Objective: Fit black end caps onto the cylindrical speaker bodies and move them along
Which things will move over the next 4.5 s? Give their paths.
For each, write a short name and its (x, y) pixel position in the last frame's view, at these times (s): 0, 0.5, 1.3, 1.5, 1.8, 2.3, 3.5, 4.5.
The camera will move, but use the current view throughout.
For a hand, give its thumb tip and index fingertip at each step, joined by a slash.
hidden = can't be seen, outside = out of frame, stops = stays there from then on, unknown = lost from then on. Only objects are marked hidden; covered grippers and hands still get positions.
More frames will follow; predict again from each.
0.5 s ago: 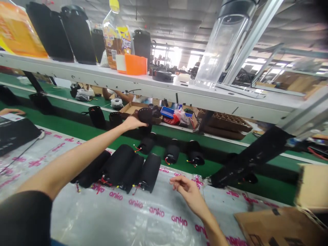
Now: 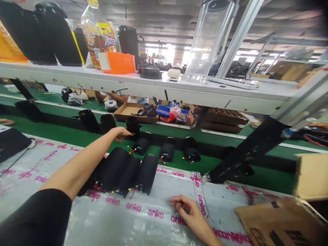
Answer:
black cylindrical speaker body: (142, 143) (146, 134) (181, 216) (187, 231) (189, 232) (188, 230) stops
left hand: (137, 135)/(134, 135) (156, 138)/(150, 126) (186, 235)/(175, 197) outside/(178, 204) outside/(180, 208) outside/(184, 205) (198, 223)/(193, 204) (189, 214)/(188, 221)
right hand: (176, 208)/(169, 203) (183, 213)/(177, 205) outside/(193, 204) outside/(197, 208) outside/(197, 213) (195, 244)/(200, 218) (198, 212)/(197, 213) (199, 210)/(198, 214)

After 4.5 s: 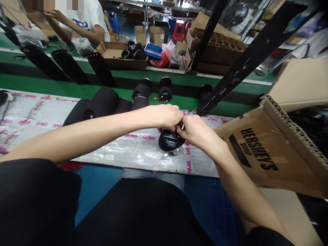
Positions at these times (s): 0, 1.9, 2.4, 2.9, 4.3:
black cylindrical speaker body: (171, 139) (172, 137) (172, 138) (179, 139) (179, 141)
left hand: (170, 127)/(169, 131) (171, 137)/(170, 125) (176, 149)/(177, 133) (186, 141)/(186, 140) (189, 136)/(191, 136)

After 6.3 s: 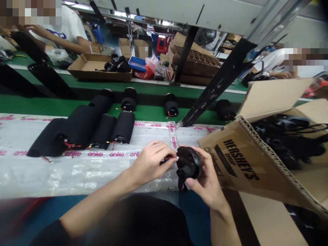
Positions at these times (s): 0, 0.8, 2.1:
black cylindrical speaker body: (166, 161) (164, 162) (159, 160)
black end cap with strap: (189, 163) (183, 162) (160, 158)
left hand: (176, 158)/(175, 159) (170, 157)/(175, 157) (149, 151)/(152, 150)
right hand: (186, 178)/(192, 148) (178, 176)/(188, 146) (170, 163)/(171, 154)

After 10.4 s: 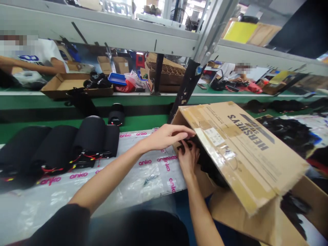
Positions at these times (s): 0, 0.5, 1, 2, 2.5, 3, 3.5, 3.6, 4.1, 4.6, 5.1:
black cylindrical speaker body: (90, 136) (94, 135) (108, 139) (98, 138) (89, 137) stops
black cylindrical speaker body: (116, 114) (116, 114) (116, 114) (108, 123) (142, 150) (149, 166) (148, 168) (147, 166) (147, 166) (145, 165) (148, 162)
black end cap with strap: hidden (182, 139) (162, 155) (162, 151) (162, 150) (162, 150) (162, 150) (162, 150) (163, 151) (170, 149) (170, 165)
left hand: (191, 137)/(196, 135) (101, 140)/(85, 123) (102, 149)/(106, 132) (121, 108)/(116, 104) (119, 155)/(147, 138) (143, 175)/(136, 153) (137, 156)/(144, 150) (140, 150)/(146, 153) (146, 154)/(142, 158) (143, 151)/(139, 155) (151, 160)/(151, 161)
right hand: (182, 148)/(182, 140) (184, 149)/(183, 147) (165, 155)/(170, 146) (160, 156)/(158, 150) (137, 172)/(146, 138) (146, 176)/(154, 151) (149, 171)/(153, 154) (148, 171)/(152, 154) (167, 159)/(163, 140) (168, 153)/(165, 140) (177, 162)/(164, 152)

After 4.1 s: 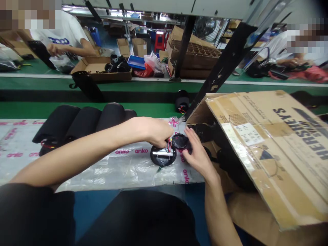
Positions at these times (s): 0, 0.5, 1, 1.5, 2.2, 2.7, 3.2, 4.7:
black cylindrical speaker body: (163, 154) (163, 153) (166, 151) (163, 149) (164, 150) (161, 147) (161, 150) (165, 153)
black end cap with strap: (180, 141) (189, 140) (188, 157) (183, 164) (184, 156) (183, 151) (186, 151) (190, 147)
left hand: (163, 143)/(159, 146) (162, 140)/(157, 143) (169, 150)/(169, 150) (169, 149)/(169, 145) (174, 145)/(174, 148) (171, 141)/(163, 142) (166, 148)/(159, 146) (171, 145)/(174, 146)
right hand: (184, 150)/(181, 130) (186, 144)/(184, 130) (198, 156)/(182, 143) (193, 160)/(179, 148) (193, 153)/(180, 143) (192, 146)/(176, 139) (197, 145)/(180, 137) (197, 151)/(188, 131)

